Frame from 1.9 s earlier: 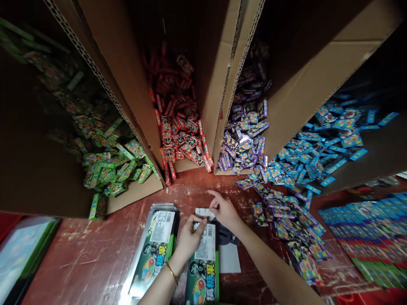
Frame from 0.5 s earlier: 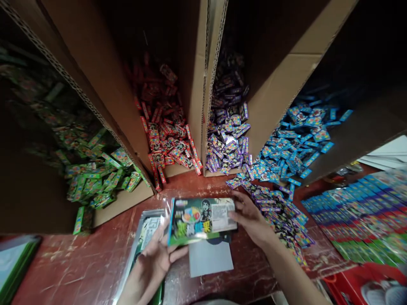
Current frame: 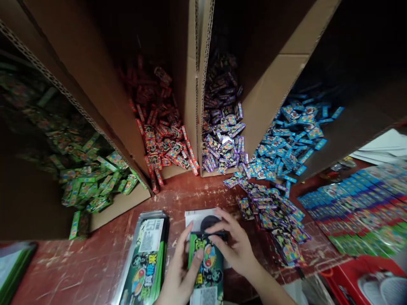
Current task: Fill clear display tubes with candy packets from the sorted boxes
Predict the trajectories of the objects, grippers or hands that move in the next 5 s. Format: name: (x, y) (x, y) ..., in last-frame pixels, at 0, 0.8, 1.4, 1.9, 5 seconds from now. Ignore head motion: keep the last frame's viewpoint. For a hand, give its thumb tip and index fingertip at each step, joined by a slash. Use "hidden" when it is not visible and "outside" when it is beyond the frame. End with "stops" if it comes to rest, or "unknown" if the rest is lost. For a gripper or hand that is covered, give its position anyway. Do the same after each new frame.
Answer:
green printed clear display pouch: (206, 271) (203, 279) (206, 278) (207, 273) hidden
left hand: (200, 252)/(193, 226) (199, 235)/(198, 235) (201, 229)/(202, 236) (209, 239)/(203, 233) (151, 278)/(131, 261)
right hand: (214, 235)/(217, 209) (210, 235)/(217, 211) (213, 228)/(215, 212) (217, 222)/(216, 223) outside

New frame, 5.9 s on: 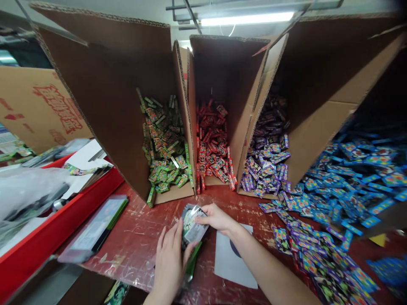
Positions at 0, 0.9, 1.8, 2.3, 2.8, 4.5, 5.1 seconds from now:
green printed clear display pouch: (191, 235) outside (229, 272) (224, 231) (227, 235) (234, 231) (221, 223)
left hand: (193, 240)/(185, 219) (254, 302)/outside (215, 251)/(207, 264) (230, 213)/(228, 221) (234, 208)/(234, 213) (226, 201)/(225, 204) (216, 201)/(215, 203)
right hand: (189, 220)/(191, 221) (275, 298)/outside (255, 244)/(255, 254) (242, 210)/(245, 194) (241, 210)/(247, 220) (247, 210)/(237, 210) (275, 203)/(272, 204)

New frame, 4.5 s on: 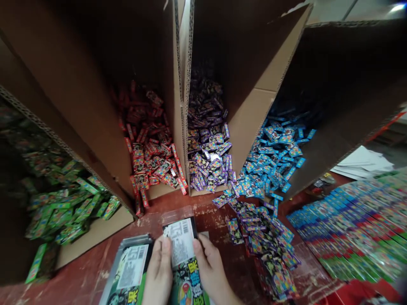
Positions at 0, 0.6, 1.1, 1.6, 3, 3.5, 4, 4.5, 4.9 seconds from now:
green printed clear display pouch: (185, 269) (166, 268) (168, 272) (171, 278) (178, 296) (176, 295) (179, 297) (179, 296) (177, 290)
blue candy packet: hidden hidden (253, 190) (219, 222) (189, 228) (188, 225) (189, 222) (193, 237) hidden
left hand: (167, 238)/(171, 233) (152, 247)/(156, 240) unknown
right hand: (195, 240)/(185, 240) (225, 211)/(222, 209) (251, 191)/(255, 193) (225, 224)/(227, 219) (180, 220)/(181, 210) (188, 224)/(190, 215) (193, 220)/(190, 207) (187, 239)/(188, 232) (185, 242)/(186, 245)

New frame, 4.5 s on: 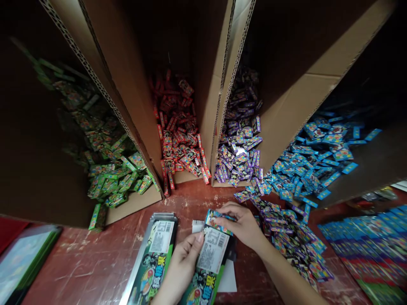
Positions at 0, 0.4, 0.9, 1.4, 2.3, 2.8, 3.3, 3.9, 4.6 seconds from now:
green printed clear display pouch: (207, 269) (206, 264) (193, 257) (204, 267) (209, 272) (215, 266) (213, 269) (193, 272) (189, 263)
purple candy packet: hidden hidden (235, 184) (212, 209) (220, 226) (225, 231) (226, 231) (194, 232) hidden
left hand: (205, 237)/(215, 236) (198, 231)/(204, 228) (183, 231)/(187, 230) (198, 235)/(204, 233) (204, 239)/(212, 236) (208, 241)/(215, 243) (205, 245)/(213, 244) (182, 245)/(188, 242) (176, 236)/(181, 235)
right hand: (215, 222)/(215, 216) (213, 225)/(213, 228) (236, 179)/(236, 175) (209, 200)/(206, 200) (210, 222)/(206, 222) (210, 225)/(210, 225) (212, 224)/(209, 223) (192, 240)/(188, 232) (197, 176)/(192, 171)

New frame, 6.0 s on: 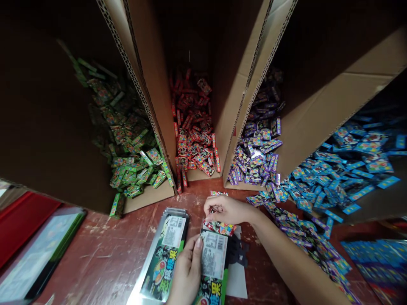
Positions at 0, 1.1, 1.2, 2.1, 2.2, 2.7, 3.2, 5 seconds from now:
green printed clear display pouch: (212, 271) (188, 250) (186, 253) (204, 273) (205, 275) (203, 280) (201, 284) hidden
green candy packet: hidden (153, 179) (146, 193) (216, 204) (209, 210) (196, 234) hidden hidden
left hand: (204, 240)/(210, 235) (180, 237)/(188, 237) (178, 237)/(186, 237) (201, 235)/(194, 225) (202, 237)/(193, 226) (200, 239)/(190, 228) (195, 244)/(195, 239) unknown
right hand: (205, 222)/(209, 222) (147, 190)/(149, 177) (145, 204)/(147, 183) (218, 209)/(220, 189) (212, 211)/(209, 194) (204, 236)/(199, 230) (212, 241)/(208, 236) unknown

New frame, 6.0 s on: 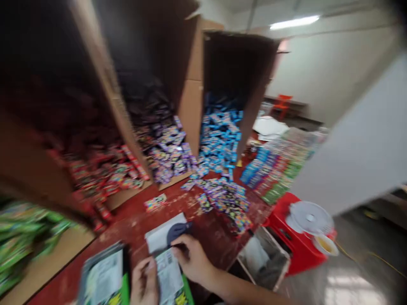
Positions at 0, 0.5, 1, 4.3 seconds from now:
green printed clear display pouch: (172, 284) (167, 284) (164, 276) (183, 249)
left hand: (155, 259)/(153, 260) (145, 251)/(148, 251) (146, 248)/(149, 249) unknown
right hand: (172, 253)/(168, 249) (158, 236)/(155, 231) (152, 227)/(146, 215) (184, 236)/(186, 213)

